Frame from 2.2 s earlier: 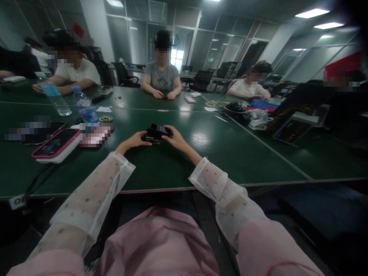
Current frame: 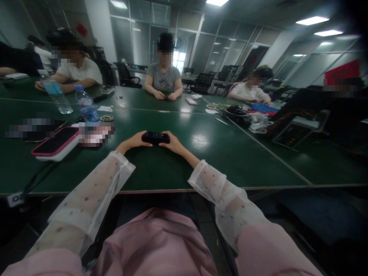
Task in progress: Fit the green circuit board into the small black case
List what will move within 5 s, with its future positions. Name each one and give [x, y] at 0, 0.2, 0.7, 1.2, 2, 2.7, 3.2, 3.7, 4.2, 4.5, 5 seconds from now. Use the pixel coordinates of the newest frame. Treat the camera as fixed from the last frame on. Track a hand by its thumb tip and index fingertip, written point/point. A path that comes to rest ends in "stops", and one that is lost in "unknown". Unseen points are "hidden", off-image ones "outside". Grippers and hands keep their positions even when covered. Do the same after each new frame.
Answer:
small black case: [157, 138] [157, 137] [175, 124] [174, 130] [174, 129] [173, 129] [174, 129] [160, 131] [158, 136] stops
right hand: [160, 145]/[161, 134] [160, 143]/[162, 133] [174, 129]/[181, 123] [173, 135]/[179, 129] [175, 128]/[184, 122] [174, 131]/[186, 122] [175, 133]/[180, 128] [163, 137]/[165, 127] [161, 142]/[161, 131] [161, 145]/[160, 134] [160, 146]/[160, 133]

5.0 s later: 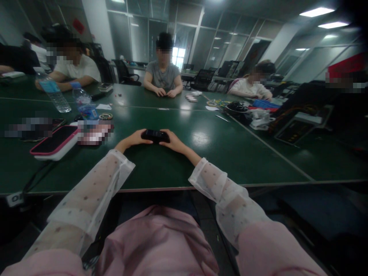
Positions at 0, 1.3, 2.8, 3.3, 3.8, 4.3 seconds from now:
small black case: [156, 136] [158, 132] [175, 127] [175, 127] [173, 124] [159, 130]
right hand: [160, 144]/[160, 130] [160, 138]/[163, 128] [179, 124]/[180, 120] [174, 129]/[181, 122] [174, 127]/[179, 121] [162, 135]/[162, 125]

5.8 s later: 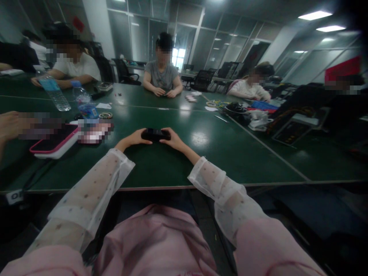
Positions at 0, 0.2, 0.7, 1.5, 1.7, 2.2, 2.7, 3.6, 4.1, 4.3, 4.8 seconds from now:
small black case: [157, 135] [157, 134] [159, 131] [180, 126] [180, 126] [179, 126] [179, 126] [160, 129] [156, 135] stops
right hand: [160, 141]/[161, 130] [160, 141]/[162, 130] [161, 137]/[164, 127] [179, 131]/[185, 124] [177, 132]/[186, 123] [177, 128]/[186, 123] [180, 126]/[187, 123] [162, 135]/[164, 125] [161, 141]/[159, 128] stops

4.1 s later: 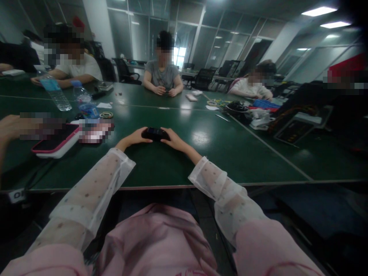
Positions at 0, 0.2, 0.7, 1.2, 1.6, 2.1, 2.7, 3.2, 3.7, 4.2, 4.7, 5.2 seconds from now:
small black case: [156, 134] [156, 134] [156, 134] [156, 134] [157, 134] [159, 131] [178, 120] [178, 126] stops
right hand: [162, 141]/[160, 128] [162, 141]/[160, 128] [162, 142]/[159, 128] [161, 142]/[160, 129] [161, 140]/[161, 129] [162, 138]/[163, 126] [178, 127]/[185, 119] [178, 132]/[183, 125] [177, 129]/[186, 123] [179, 128]/[186, 124] [179, 128]/[185, 124] [178, 127]/[182, 123]

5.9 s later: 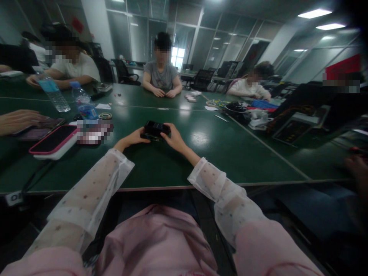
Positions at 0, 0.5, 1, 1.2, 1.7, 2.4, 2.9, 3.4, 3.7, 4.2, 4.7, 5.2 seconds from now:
small black case: [158, 129] [157, 128] [155, 134] [155, 134] [155, 135] [155, 135] [156, 134] [165, 122] [182, 122] [180, 126] stops
right hand: [161, 133]/[164, 124] [162, 134]/[163, 124] [159, 141]/[159, 130] [160, 141]/[159, 130] [160, 141]/[159, 131] [160, 142]/[160, 131] [160, 141]/[161, 131] [166, 129]/[172, 121] [181, 127]/[187, 121] [183, 124]/[188, 124] [184, 125]/[188, 125] [181, 127]/[187, 125]

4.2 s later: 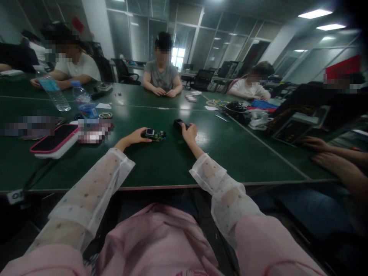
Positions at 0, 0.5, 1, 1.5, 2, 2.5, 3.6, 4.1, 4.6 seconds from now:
small black case: [181, 126] [180, 125] [181, 125] [181, 125] [175, 120] [158, 127] [156, 133] stops
left hand: [151, 141]/[153, 132] [148, 137]/[149, 127] [148, 136]/[149, 127] [148, 134]/[147, 130] [149, 136]/[148, 131] [149, 139]/[148, 130] stops
right hand: [183, 124]/[188, 124] [184, 125]/[188, 125] [182, 127]/[187, 124] [180, 129]/[186, 125] [175, 125]/[181, 120] [161, 133]/[163, 123] [159, 141]/[160, 130] stops

